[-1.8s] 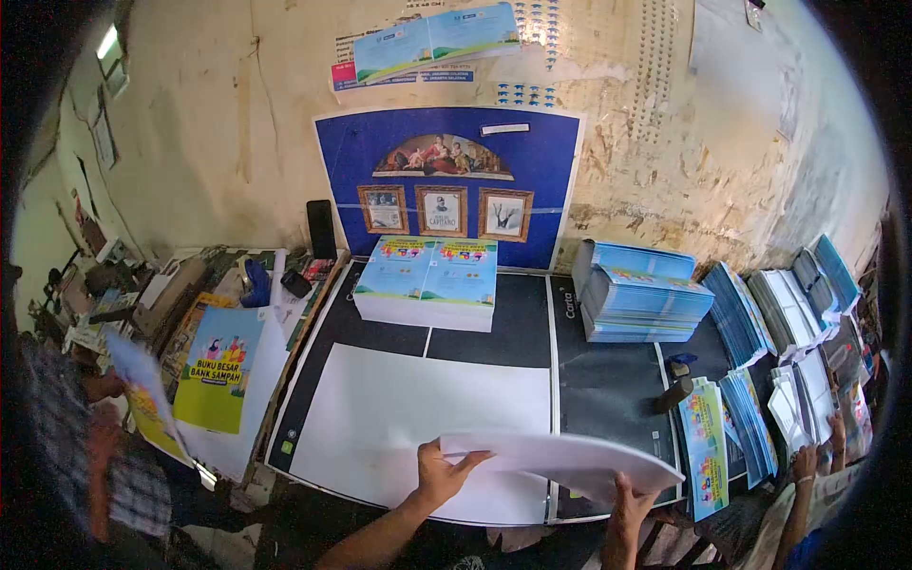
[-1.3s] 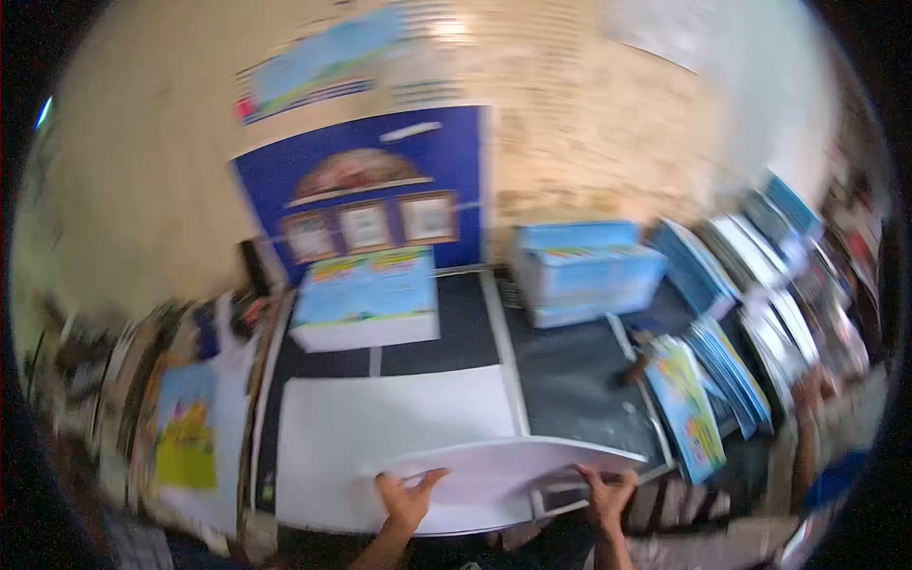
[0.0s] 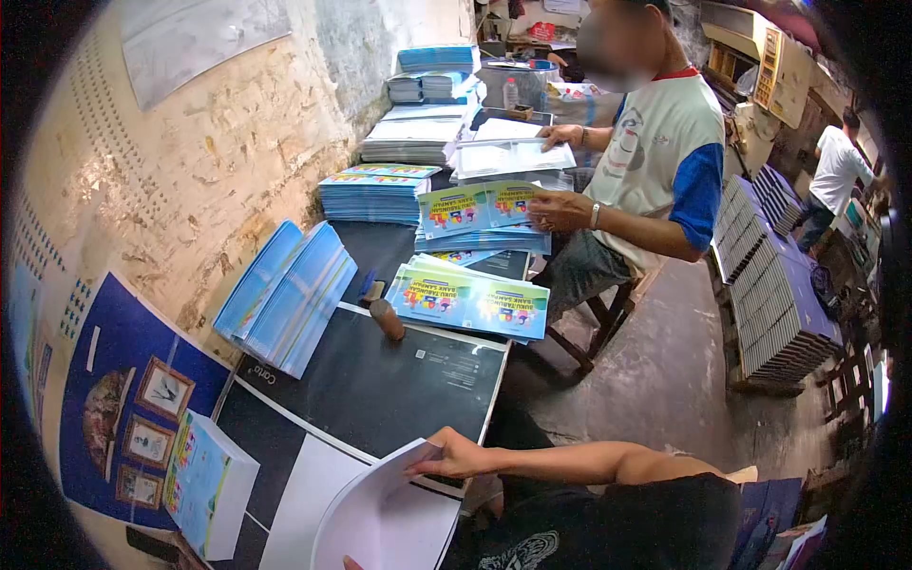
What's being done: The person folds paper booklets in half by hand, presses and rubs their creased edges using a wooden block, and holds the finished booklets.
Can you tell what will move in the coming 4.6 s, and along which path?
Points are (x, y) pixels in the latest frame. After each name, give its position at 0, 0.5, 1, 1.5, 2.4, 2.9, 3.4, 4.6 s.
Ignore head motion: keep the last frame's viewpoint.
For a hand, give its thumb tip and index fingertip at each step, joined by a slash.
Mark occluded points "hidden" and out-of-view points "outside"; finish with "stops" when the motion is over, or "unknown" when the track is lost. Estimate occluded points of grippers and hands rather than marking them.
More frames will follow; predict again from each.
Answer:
bundle of blue printed booklet sheets with white backs: (382, 516) (379, 506) (369, 504) (422, 527) (422, 517) (420, 518) (421, 521) (371, 512)
left hand: (354, 554)/(362, 569) (347, 550)/(354, 559) (364, 549)/(363, 558) (378, 557)/(370, 567) outside outside outside outside
right hand: (413, 472)/(404, 466) (417, 470)/(408, 468) (430, 481)/(440, 464) (451, 492)/(459, 484) (505, 512)/(491, 471) (504, 493)/(492, 468) (513, 494)/(492, 467) (437, 472)/(435, 471)

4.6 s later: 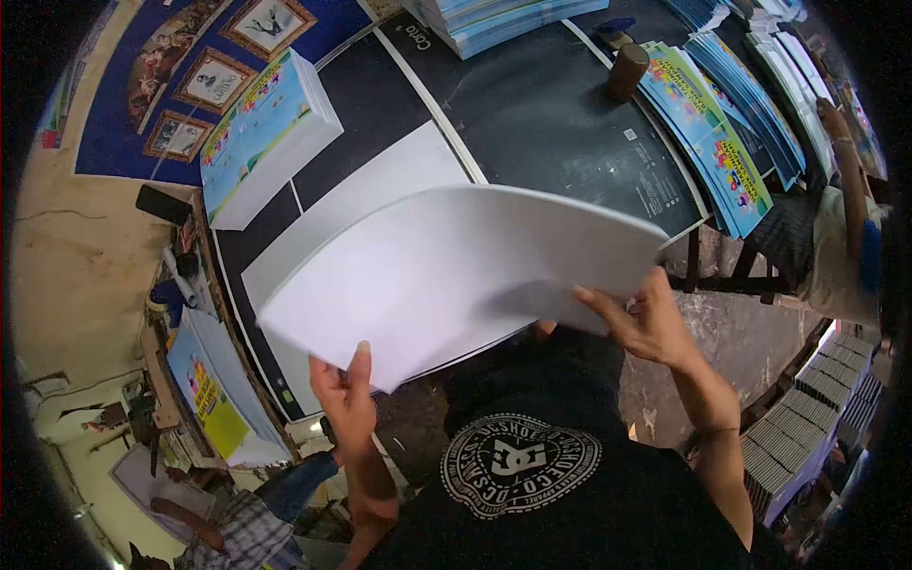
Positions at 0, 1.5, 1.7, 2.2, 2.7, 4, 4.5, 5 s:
bundle of blue printed booklet sheets with white backs: (456, 274) (472, 273) (476, 272) (482, 313) (492, 320) (480, 323) (488, 321) (489, 314)
left hand: (363, 347)/(342, 326) (397, 313)/(382, 305) (400, 312)/(385, 306) (421, 377)/(409, 364) (423, 379)/(418, 370) (409, 380)/(389, 360) (399, 374)/(387, 363) (394, 371)/(385, 359)
right hand: (584, 291)/(579, 285) (557, 263)/(546, 254) (559, 260)/(551, 250) (567, 319)/(570, 323) (619, 311)/(612, 283) (594, 311)/(576, 285) (594, 306)/(577, 280) (586, 293)/(572, 260)

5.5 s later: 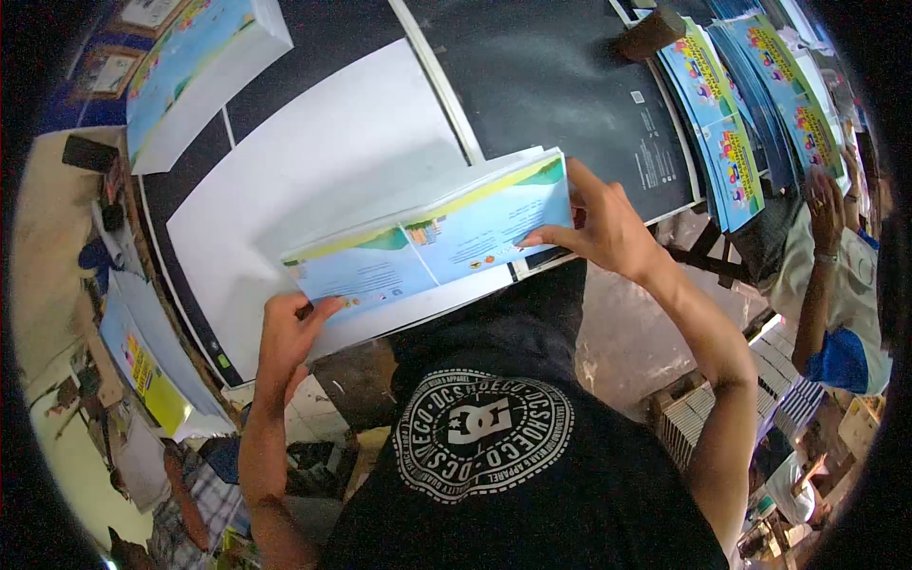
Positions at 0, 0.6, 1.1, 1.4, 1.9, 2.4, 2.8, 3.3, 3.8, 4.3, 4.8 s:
bundle of blue printed booklet sheets with white backs: (430, 242) (423, 227) (420, 224) (419, 227) (462, 218) (478, 208) (470, 210) (480, 198) (491, 206) (490, 199) (492, 183)
left hand: (338, 301)/(332, 302) (336, 299)/(331, 306) (340, 297)/(333, 304) (281, 293)/(236, 261) (429, 192)/(406, 160) (442, 199)/(423, 167) (441, 200)/(419, 169) (447, 191)/(426, 160) (458, 201)/(418, 161) (451, 204)/(410, 171) (433, 184)/(409, 160)
right hand: (537, 239)/(549, 180) (364, 271)/(345, 201) (362, 243)/(369, 175) (362, 243)/(367, 178) (449, 179)/(427, 129) outside (530, 557)/outside (510, 493)/(455, 460) (427, 248)/(440, 152) (493, 358)/(467, 204) (555, 396)/(529, 234)

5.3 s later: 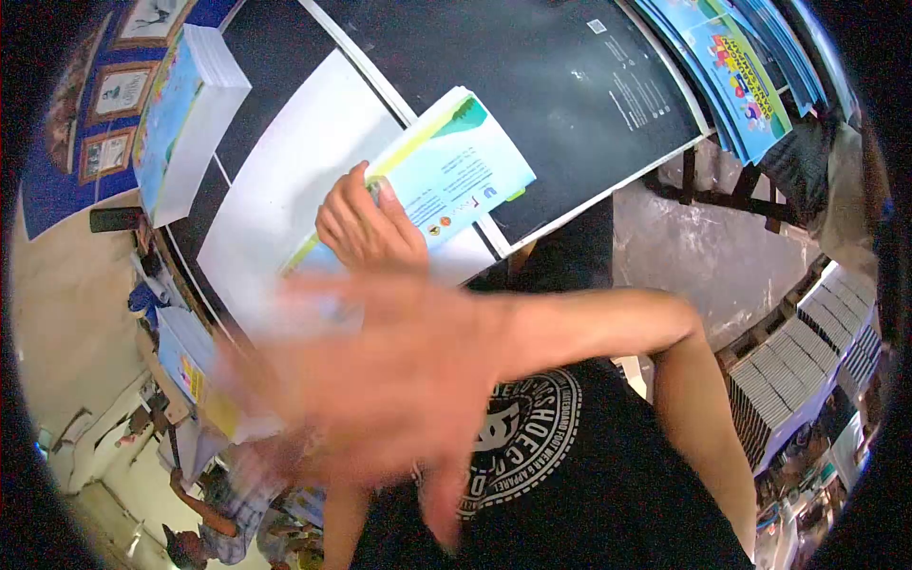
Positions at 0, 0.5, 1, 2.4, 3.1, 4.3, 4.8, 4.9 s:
bundle of blue printed booklet sheets with white backs: (420, 192) (412, 191) (401, 200) (386, 220) (400, 197) stops
left hand: (405, 188)/(367, 165) (414, 192)/(368, 162) (408, 192)/(363, 164) (310, 230)/(290, 200) (373, 219)/(352, 201) (370, 188)/(335, 175) stops
right hand: (453, 512)/(285, 458) (364, 338)/(297, 202) (348, 203)/(352, 165) (349, 196)/(352, 142) (350, 355)/(278, 231) (379, 368)/(276, 197) (414, 293)/(342, 122) (452, 333)/(337, 113)

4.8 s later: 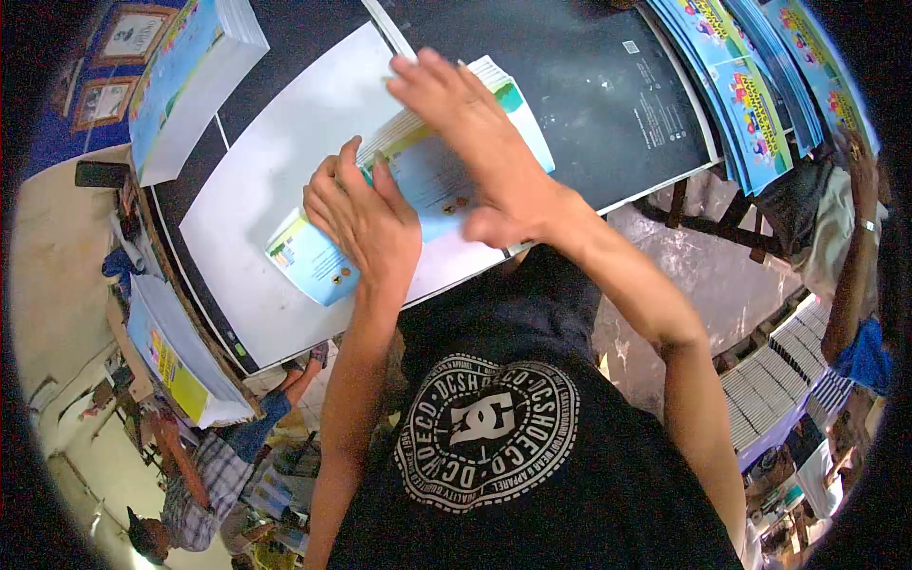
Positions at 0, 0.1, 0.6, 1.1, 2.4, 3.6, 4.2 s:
bundle of blue printed booklet sheets with white backs: (420, 178) (420, 180) (414, 186) (401, 196) (394, 199) (427, 170) (422, 167)
left hand: (384, 163)/(355, 139) (385, 163)/(354, 143) (381, 166)/(352, 138) (212, 366)/(163, 320) (304, 220)/(296, 202) (409, 157)/(361, 124) (399, 155)/(358, 125)
right hand: (449, 276)/(396, 84) (499, 320)/(411, 67) (393, 163)/(405, 84) (359, 181)/(375, 123) (355, 186)/(368, 140) (388, 300)/(335, 165) (428, 223)/(406, 83)

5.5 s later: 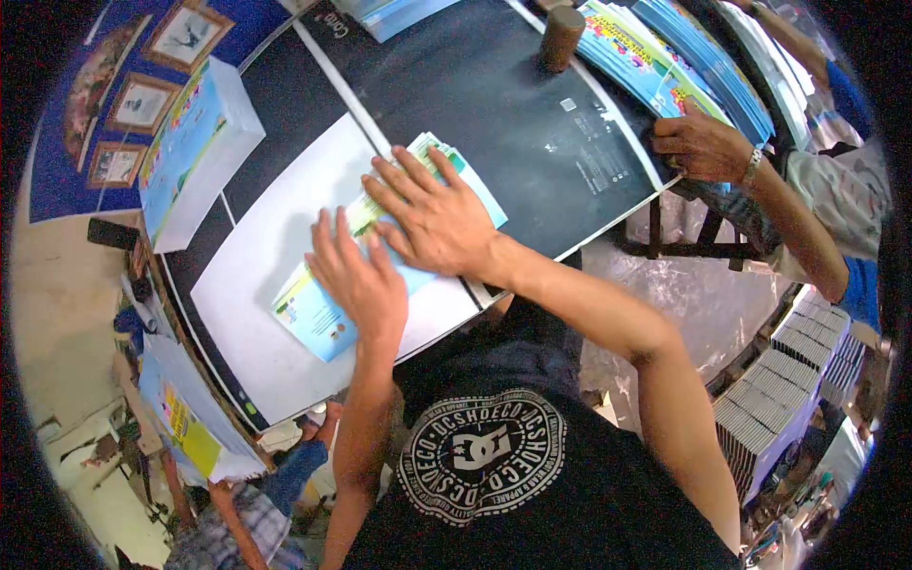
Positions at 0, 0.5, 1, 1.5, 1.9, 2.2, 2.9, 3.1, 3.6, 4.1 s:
bundle of blue printed booklet sheets with white backs: (396, 249) (372, 253) (364, 260) (364, 267) (357, 278) (363, 277) (269, 350) (295, 319) (300, 305) (255, 365)
left hand: (371, 234)/(337, 210) (316, 271)/(283, 250) (314, 285)/(283, 266) (277, 281)/(283, 276) (274, 305)/(280, 309) (267, 297)/(258, 284) (246, 447)/(220, 388) (310, 424)/(273, 374) (264, 357)/(262, 329) (235, 410)/(232, 393)
right hand: (380, 229)/(373, 182) (369, 238)/(369, 181) (365, 241)/(358, 180) (367, 240)/(360, 183) (373, 250)/(360, 199) (368, 249)/(356, 196) (301, 267)/(353, 237) (300, 211)/(375, 199) (307, 215)/(370, 187) (306, 249)/(319, 79)

